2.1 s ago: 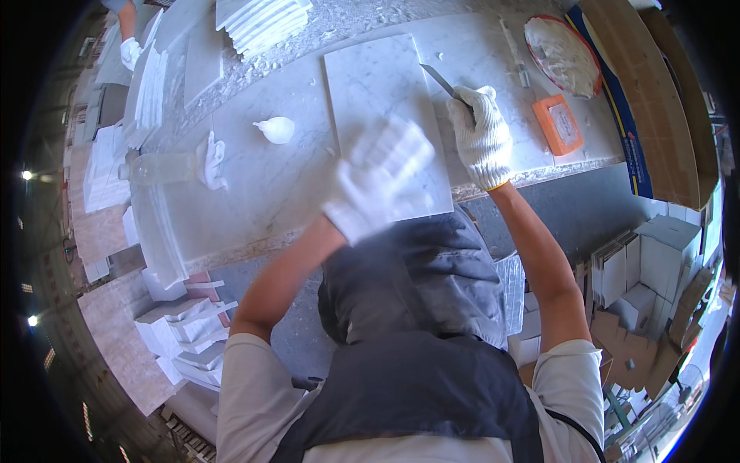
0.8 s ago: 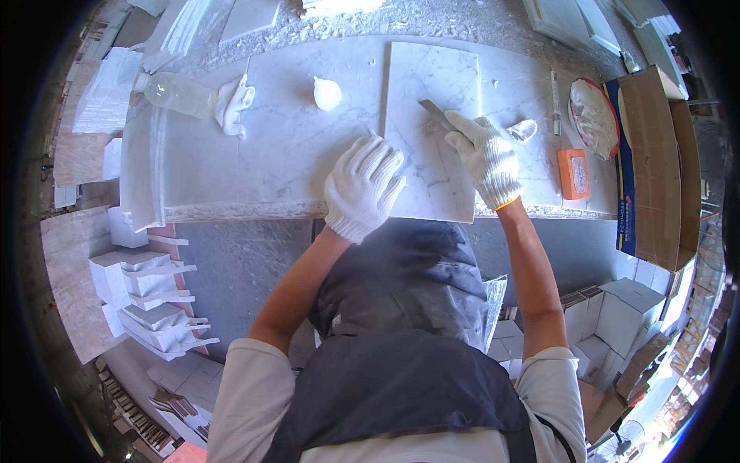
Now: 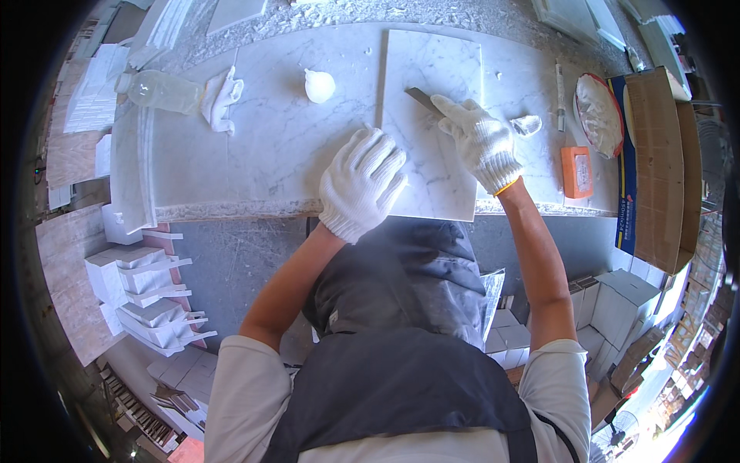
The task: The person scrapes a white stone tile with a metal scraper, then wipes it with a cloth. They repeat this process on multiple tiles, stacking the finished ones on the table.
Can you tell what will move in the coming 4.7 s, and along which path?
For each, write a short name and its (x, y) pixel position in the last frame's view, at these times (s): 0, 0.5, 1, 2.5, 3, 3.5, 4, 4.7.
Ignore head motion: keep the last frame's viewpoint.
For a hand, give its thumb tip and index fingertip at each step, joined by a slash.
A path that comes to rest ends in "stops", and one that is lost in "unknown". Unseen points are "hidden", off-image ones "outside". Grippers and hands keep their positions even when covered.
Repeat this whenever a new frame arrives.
metal scraper: (429, 103) (422, 122) (428, 102) (424, 108) (480, 116) (524, 200) (533, 202) (621, 154)
left hand: (401, 175)/(401, 155) (397, 171)/(400, 157) (397, 171)/(399, 155) (395, 168)/(396, 152) (419, 202)/(427, 176) (462, 145)/(467, 107) (452, 87)/(442, 56) (480, 265)/(505, 224)
right hand: (448, 123)/(439, 99) (440, 135)/(423, 111) (448, 119)/(436, 98) (449, 123)/(430, 103) (491, 151)/(488, 121) (524, 227)/(534, 203) (530, 229)/(542, 207) (630, 158)/(630, 152)

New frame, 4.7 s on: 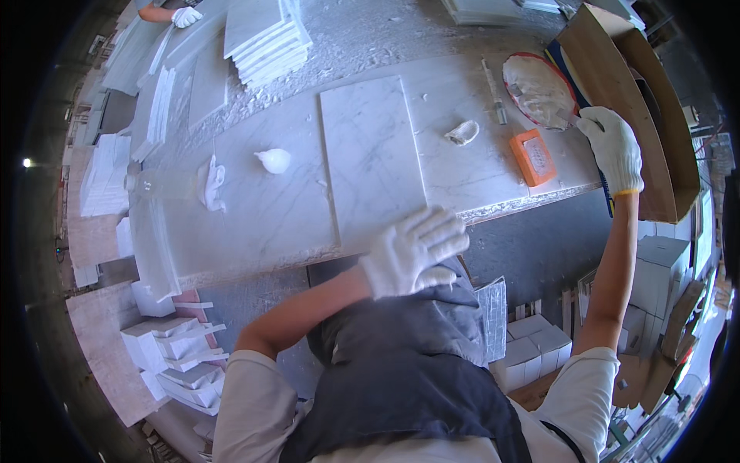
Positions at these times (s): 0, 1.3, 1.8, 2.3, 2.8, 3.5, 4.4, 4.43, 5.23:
small folded white cloth: (462, 133) (462, 133) (462, 133) (462, 133) (466, 122) (391, 139) (375, 147) (374, 159) (458, 146)
left hand: (452, 278)/(469, 234) (433, 311)/(435, 287) (425, 310)/(428, 293) (428, 305)/(427, 290) (426, 303)/(426, 288) (424, 304)/(424, 288) (420, 306)/(420, 292) stops
right hand: (585, 119)/(585, 113) (387, 240)/(381, 191) (437, 271)/(438, 248) (448, 232)/(450, 209) (459, 131)/(458, 121) (403, 146)/(396, 147) (378, 158)/(370, 161) (382, 166)/(374, 170) (468, 134)/(468, 113)

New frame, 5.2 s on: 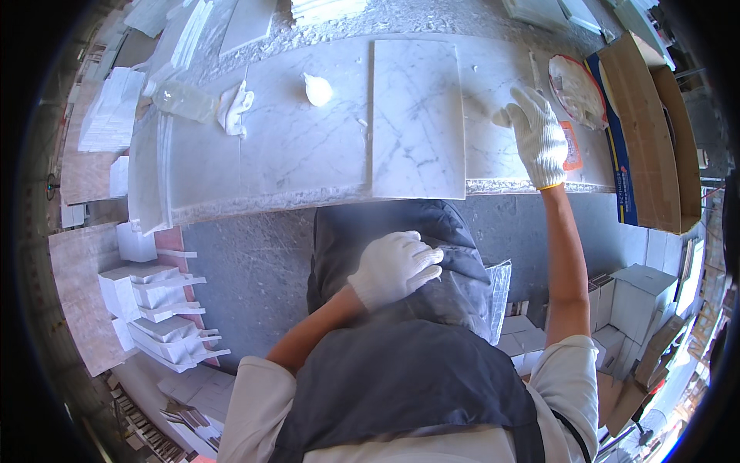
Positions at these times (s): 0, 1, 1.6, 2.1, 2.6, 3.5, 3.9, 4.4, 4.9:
white marble tile: (417, 117) (417, 117) (419, 117) (423, 142) (428, 149) (423, 83) outside outside outside
left hand: (438, 272)/(437, 256) (437, 268)/(438, 255) (433, 259)/(432, 248) (406, 253)/(406, 244) (364, 223)/(365, 221) (393, 198)/(395, 216) (384, 148)/(386, 154) (315, 132)/(317, 126) (296, 179)/(306, 181)
right hand: (510, 110)/(514, 92) (528, 103)/(526, 92) (461, 183)/(442, 198) (455, 208)/(443, 225) (444, 235)/(458, 197) (452, 199)/(448, 195) (463, 128)/(448, 126) (395, 101)/(393, 104) (298, 32)/(311, 35)

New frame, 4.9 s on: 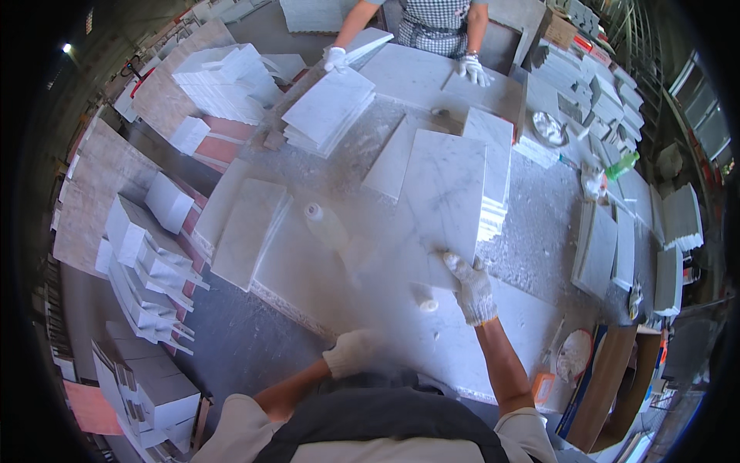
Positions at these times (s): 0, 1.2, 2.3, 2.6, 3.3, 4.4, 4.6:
white marble tile: (442, 208) (338, 104) (388, 125) stops
left hand: (383, 347)/(385, 347) (350, 327)/(355, 316) (450, 331)/(462, 310) (498, 363)/(512, 335) (532, 306)/(520, 304) (498, 307)/(483, 310) (494, 328)/(484, 316)
right hand: (448, 265)/(449, 254) (341, 126)/(347, 131) (403, 318)/(413, 300) (496, 337)/(471, 316) (530, 340)/(525, 319) (499, 388)/(489, 377) (501, 382)/(493, 371)

